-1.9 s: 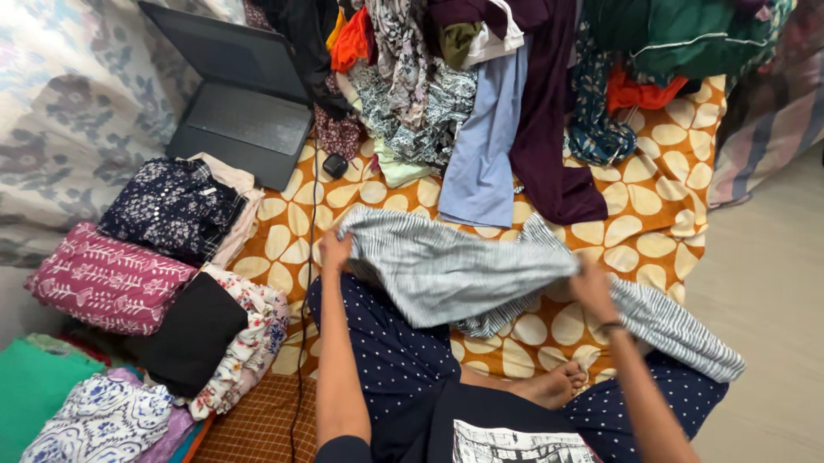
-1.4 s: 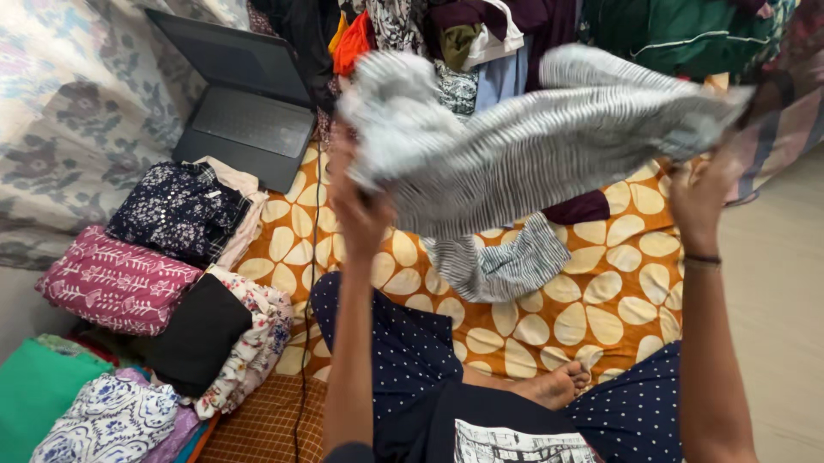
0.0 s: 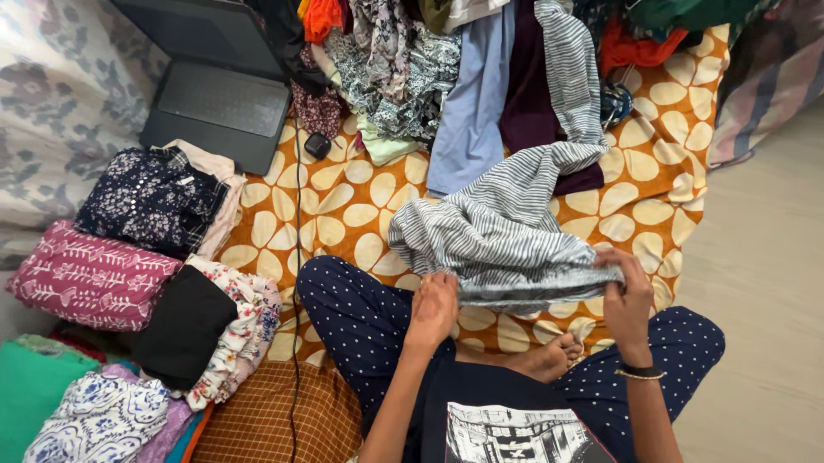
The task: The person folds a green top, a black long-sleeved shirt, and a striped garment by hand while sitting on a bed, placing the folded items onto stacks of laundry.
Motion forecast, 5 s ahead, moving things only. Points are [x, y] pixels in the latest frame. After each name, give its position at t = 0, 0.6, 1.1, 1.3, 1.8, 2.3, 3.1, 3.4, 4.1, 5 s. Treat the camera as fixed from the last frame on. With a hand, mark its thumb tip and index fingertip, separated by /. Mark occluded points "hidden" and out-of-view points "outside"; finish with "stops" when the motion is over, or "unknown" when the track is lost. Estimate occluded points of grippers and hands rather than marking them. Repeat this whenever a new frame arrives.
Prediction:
grey and white striped pants: [509, 225] [506, 206] [500, 206] [501, 202] [500, 206] [503, 209] [506, 225] [518, 224] [507, 216] [519, 229]
left hand: [450, 294]/[451, 285] [410, 227]/[396, 205] [402, 203]/[395, 197] [392, 205]/[382, 165] [413, 196]/[399, 202] [417, 208]/[408, 173] [397, 231]/[419, 206] [418, 274]/[445, 244] [407, 198]/[414, 168] [507, 185]/[499, 180]
right hand: [613, 281]/[598, 260] [598, 239]/[576, 205] [571, 229]/[579, 186] [581, 208]/[579, 185] [555, 236]/[559, 187] [568, 221]/[556, 205] [617, 250]/[589, 234] [635, 252]/[617, 223] [604, 184]/[598, 171] [517, 197]/[525, 176]

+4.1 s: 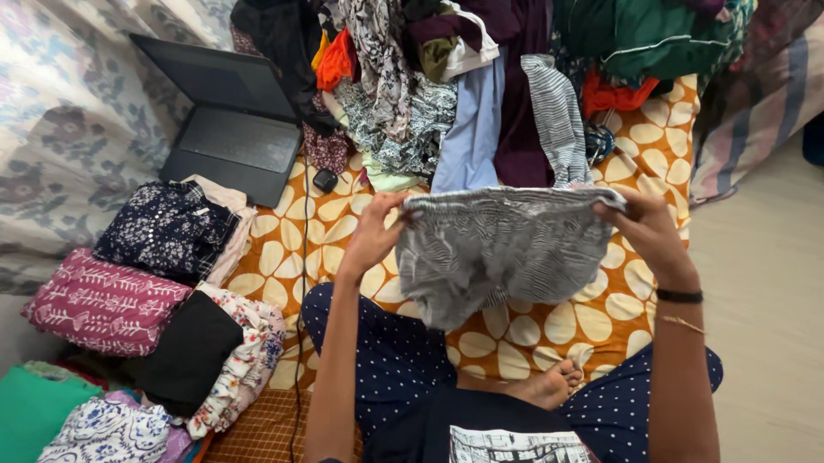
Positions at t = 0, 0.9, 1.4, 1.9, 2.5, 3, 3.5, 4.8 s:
grey and white striped pants: [505, 240] [516, 251] [516, 272] [516, 230] [511, 137] [574, 203] [550, 229] [533, 159]
left hand: [411, 222]/[418, 194] [503, 210]/[496, 206] [491, 257]/[506, 214] [507, 241]/[465, 192] [392, 168]/[376, 144] [434, 249]/[401, 206] [518, 219]/[513, 193] [577, 199]/[527, 200]
right hand: [593, 210]/[587, 198] [513, 220]/[520, 202] [519, 252]/[507, 203] [562, 173]/[544, 144] [798, 112]/[783, 97] [782, 133]/[794, 83] [578, 152]/[568, 124] [601, 61]/[599, 9]

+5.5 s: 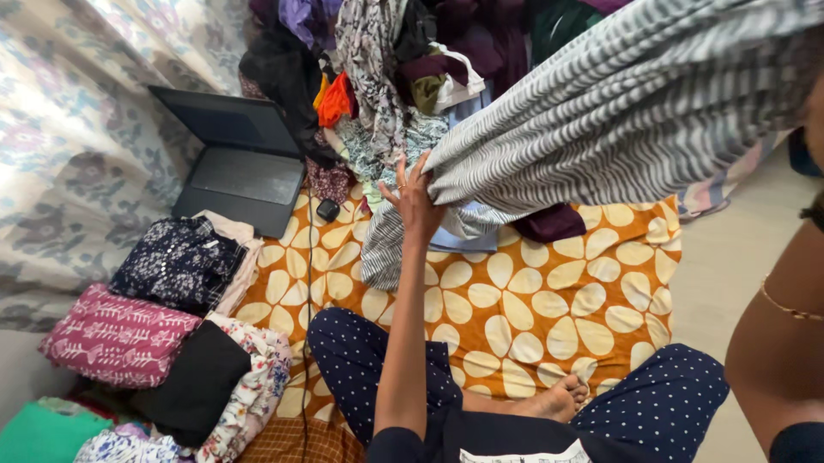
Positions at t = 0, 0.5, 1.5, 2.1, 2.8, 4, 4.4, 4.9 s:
grey and white striped pants: [541, 148] [543, 172] [462, 303] [458, 299] [454, 312] [458, 315] [458, 315] [462, 320]
left hand: [457, 199]/[437, 169] [413, 210]/[414, 196] [398, 295]/[391, 299] [448, 315]/[447, 297] [438, 350]/[452, 331] [478, 332]/[452, 301] [468, 345]/[443, 309] [472, 342]/[448, 304]

